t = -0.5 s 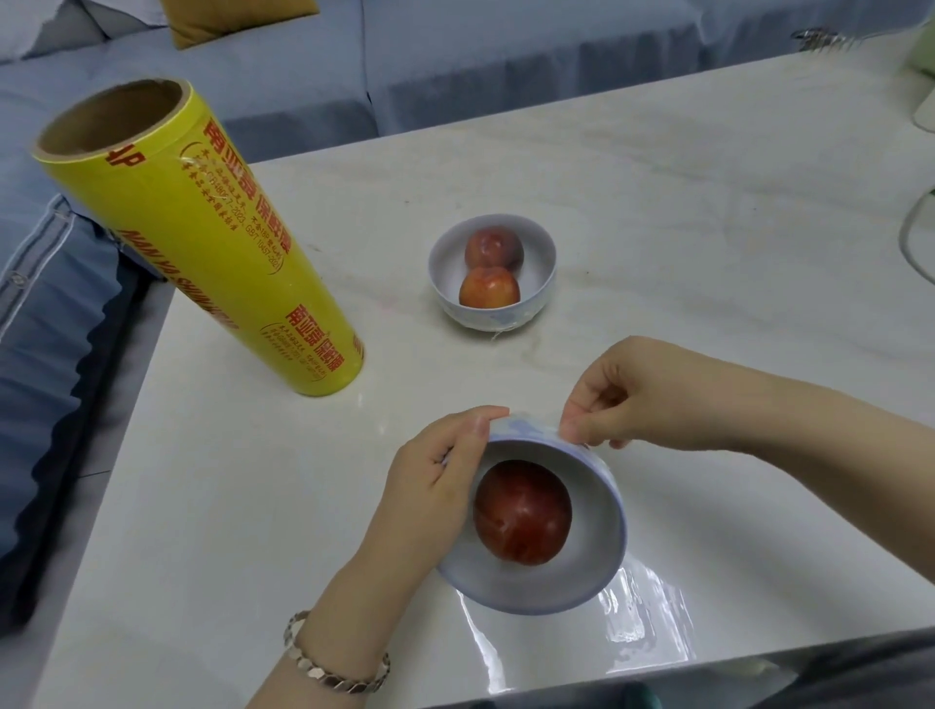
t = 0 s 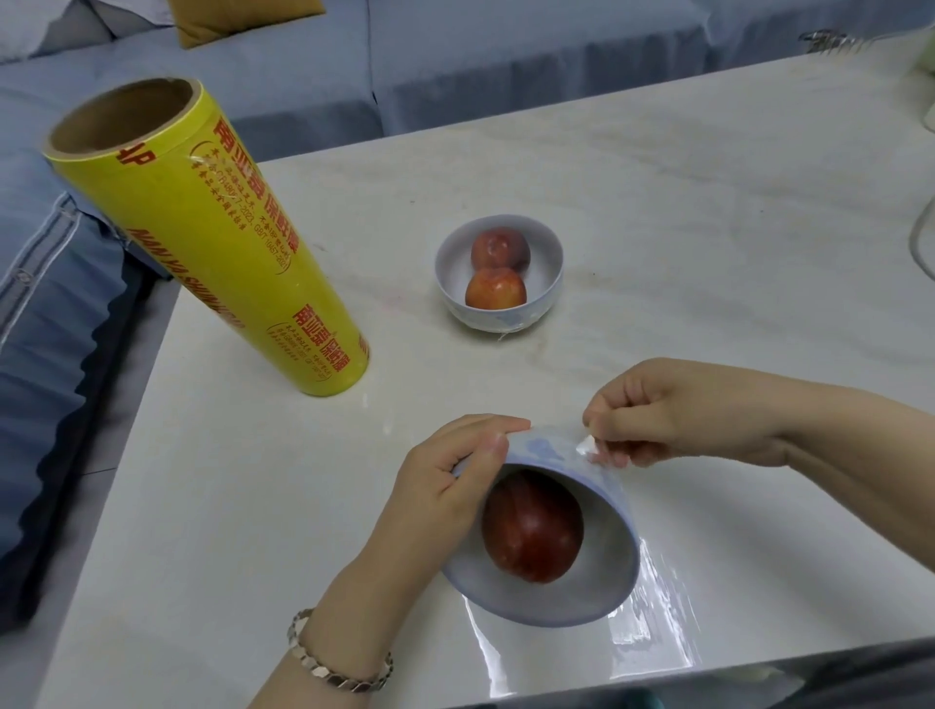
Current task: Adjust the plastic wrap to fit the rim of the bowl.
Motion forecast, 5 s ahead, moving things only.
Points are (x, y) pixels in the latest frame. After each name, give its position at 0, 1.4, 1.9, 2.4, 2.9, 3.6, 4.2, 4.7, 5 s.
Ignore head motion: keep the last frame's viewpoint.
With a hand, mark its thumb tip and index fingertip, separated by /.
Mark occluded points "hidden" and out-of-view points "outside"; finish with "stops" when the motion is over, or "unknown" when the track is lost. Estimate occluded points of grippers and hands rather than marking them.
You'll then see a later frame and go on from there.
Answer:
blue-rimmed bowl with one red nectarine: (538, 529) (545, 527) (535, 498) (530, 516) (533, 525) (541, 531) (546, 533) stops
sheet of clear plastic wrap: (542, 520) (546, 521) (535, 495) (532, 512) (537, 519) (544, 524) (550, 522) stops
left hand: (503, 430)/(537, 430) (505, 422)/(543, 426) (424, 410)/(487, 430) (475, 399)/(521, 421) (476, 414)/(510, 417) (499, 423)/(540, 437) (512, 431)/(539, 443) (522, 432)/(535, 451) (519, 427)/(533, 446)
right hand: (581, 436)/(597, 461) (567, 420)/(546, 429) (608, 423)/(570, 437) (568, 428)/(563, 431) (566, 436)/(577, 451) (572, 428)/(593, 451) (572, 420)/(590, 445) (546, 397)/(566, 426) (544, 393)/(557, 425)

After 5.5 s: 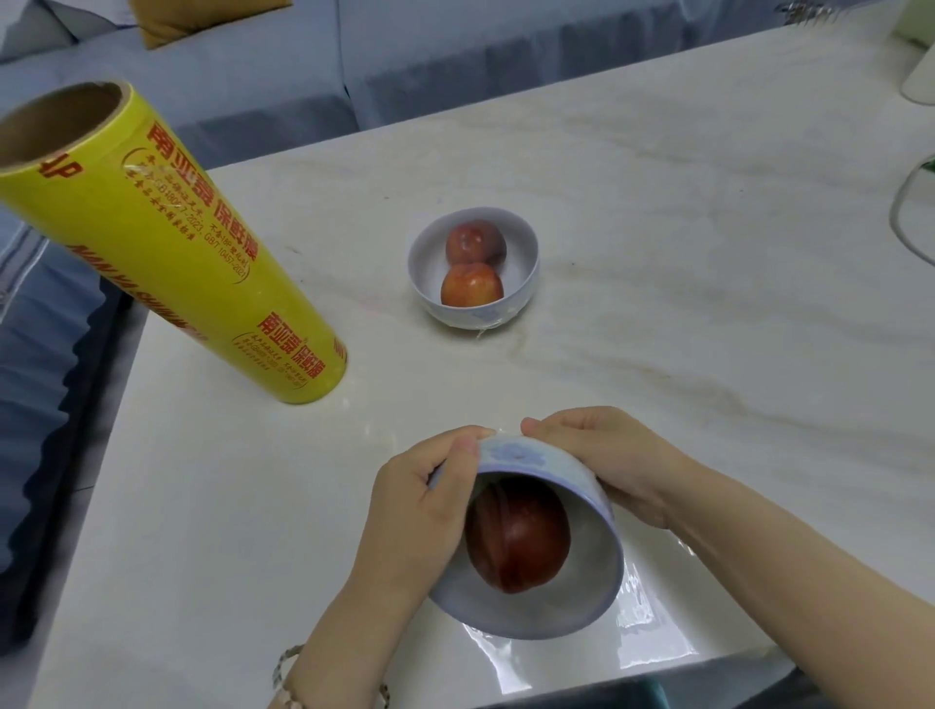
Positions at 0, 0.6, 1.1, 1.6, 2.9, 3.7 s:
blue-rimmed bowl with one red nectarine: (524, 538) (511, 527) (519, 531) (500, 514) (624, 308) (626, 306)
sheet of clear plastic wrap: (524, 534) (511, 524) (518, 528) (500, 511) (624, 299) (628, 297)
left hand: (479, 430)/(528, 446) (447, 411)/(488, 442) (460, 416)/(488, 461) (418, 398)/(436, 457) (456, 430)/(483, 427) (420, 269)/(409, 257)
right hand: (509, 424)/(525, 453) (566, 450)/(543, 426) (481, 452)/(459, 420) (568, 449)/(541, 449) (679, 321)/(691, 315) (435, 385)/(468, 330)

